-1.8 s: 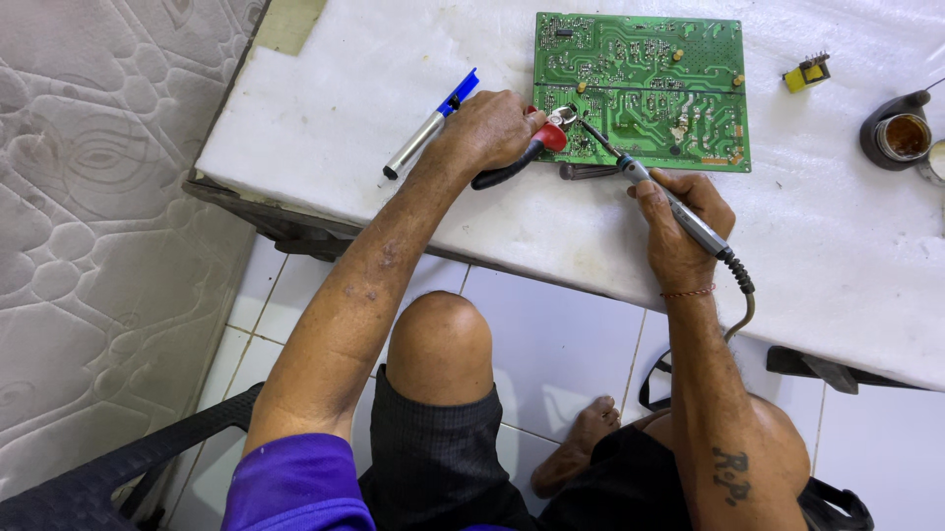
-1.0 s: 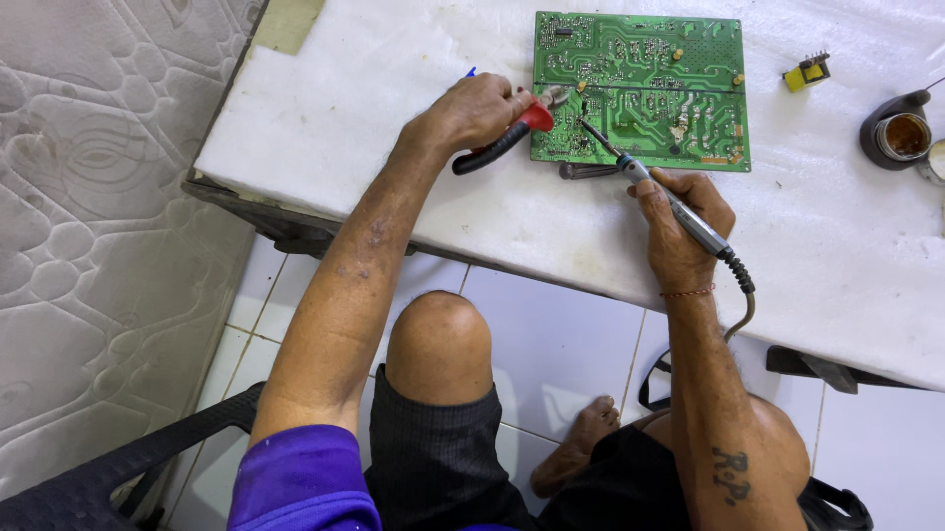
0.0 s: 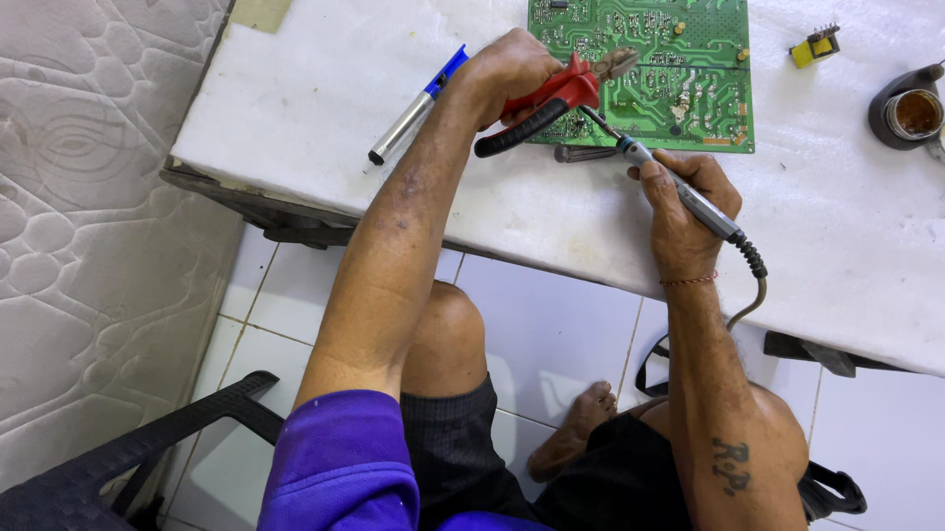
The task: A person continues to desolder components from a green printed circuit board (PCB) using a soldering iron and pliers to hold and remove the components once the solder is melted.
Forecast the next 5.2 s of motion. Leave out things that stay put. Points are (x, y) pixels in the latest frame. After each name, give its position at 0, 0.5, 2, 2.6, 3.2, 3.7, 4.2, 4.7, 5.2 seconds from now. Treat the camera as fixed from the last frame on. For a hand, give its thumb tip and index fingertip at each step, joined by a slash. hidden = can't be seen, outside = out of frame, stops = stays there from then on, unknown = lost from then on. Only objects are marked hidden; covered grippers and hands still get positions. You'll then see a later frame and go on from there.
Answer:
red and black cutting pliers: (561, 93) (550, 116) (566, 129) (566, 115) (584, 95) (478, 143) (516, 139) (525, 132) (538, 129)
left hand: (555, 69)/(562, 91) (550, 87)/(558, 112) (568, 90)/(563, 102) (558, 80)/(556, 89) (533, 71)/(548, 71) (519, 171)/(467, 130) (536, 103)/(513, 145) (538, 97)/(521, 137) (547, 94)/(519, 96)

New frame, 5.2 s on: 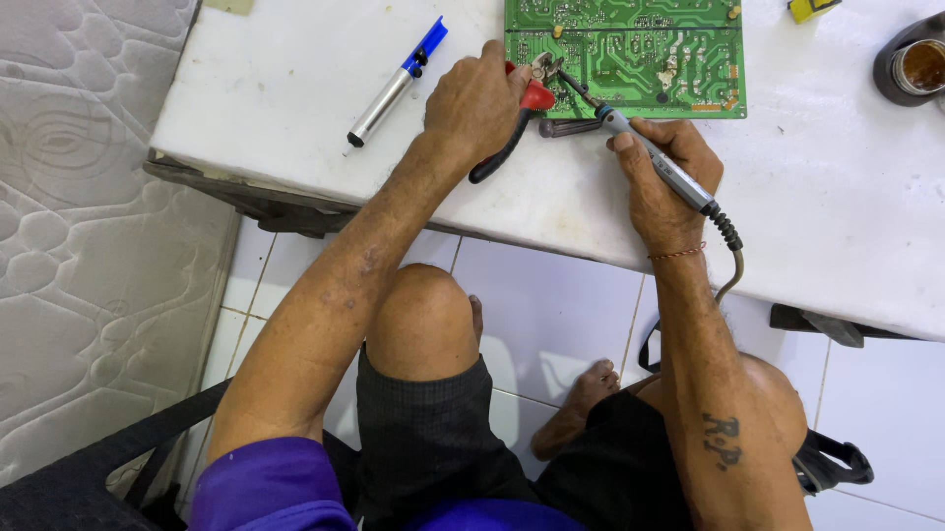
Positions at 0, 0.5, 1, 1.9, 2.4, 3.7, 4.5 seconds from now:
red and black cutting pliers: (521, 103) (519, 106) (512, 102) (509, 98) stops
left hand: (528, 65)/(501, 69) (499, 161)/(488, 78) (486, 152)/(481, 107) (479, 143)/(483, 111) (478, 144)/(484, 110) (457, 144)/(475, 116) (475, 139)/(484, 108)
right hand: (623, 136)/(633, 130) (626, 138)/(631, 130) (625, 136)/(632, 130) (623, 135)/(631, 127) (626, 136)/(634, 129) (629, 134)/(632, 130) (640, 126)/(642, 126)

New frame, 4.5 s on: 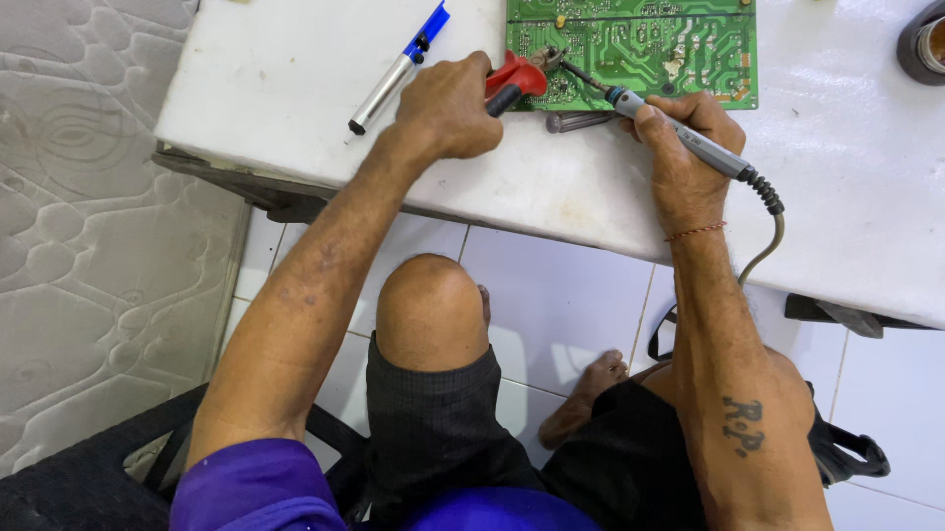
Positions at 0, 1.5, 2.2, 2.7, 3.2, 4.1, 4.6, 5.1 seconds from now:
grey soldering iron: (666, 125) (665, 128) (671, 131) (667, 131) (666, 130) (654, 145) (634, 155) (653, 144)
left hand: (477, 129)/(486, 97) (482, 122)/(489, 103) (487, 123)/(496, 96) (490, 127)/(501, 105) (495, 120)/(501, 109) (483, 144)/(489, 118) (486, 140)/(485, 120) (485, 130)/(492, 108)
right hand: (644, 113)/(647, 113) (645, 111)/(646, 116) (649, 113)/(650, 117) (644, 115)/(648, 118) (644, 115)/(647, 116) (627, 127)/(637, 124) (606, 141)/(620, 129) (628, 129)/(636, 123)

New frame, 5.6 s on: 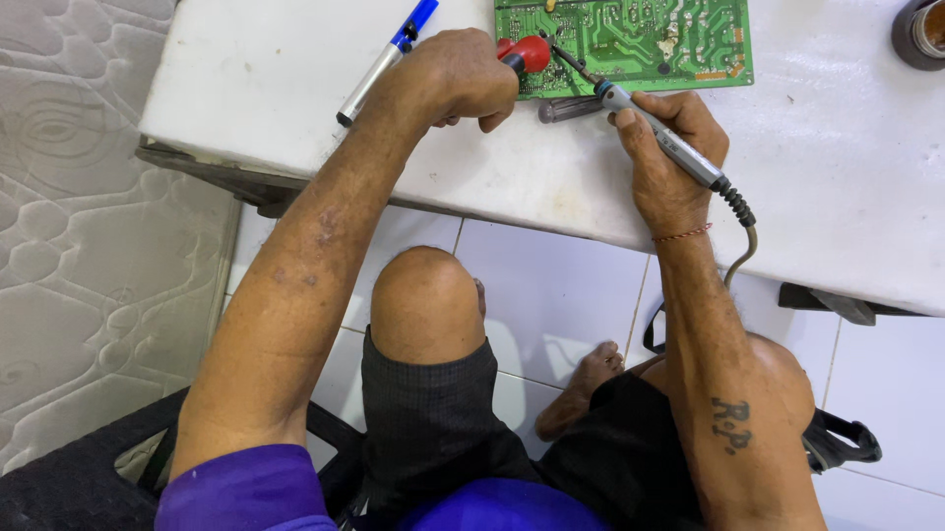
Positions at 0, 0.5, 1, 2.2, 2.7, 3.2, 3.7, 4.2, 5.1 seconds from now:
red and black cutting pliers: (515, 58) (514, 67) (499, 42) (444, 72) (410, 82) stops
grey soldering iron: (653, 128) (652, 129) (653, 127) (644, 130) (653, 127) (662, 112) (654, 108) (657, 113) (662, 117)
left hand: (482, 126)/(480, 106) (492, 110)/(481, 61) (442, 74)/(476, 5) (467, 93)/(425, 34) (541, 55)/(506, 60) (534, 49)/(527, 48) (543, 41)/(536, 63) (531, 37)/(530, 55) (530, 36)/(529, 52)
right hand: (626, 111)/(635, 105) (625, 110)/(633, 105) (626, 108)/(634, 104) (621, 115)/(632, 105) (628, 105)/(634, 105) (632, 92)/(641, 93) (623, 85)/(639, 90) (629, 91)/(643, 92) (632, 94)/(645, 97)

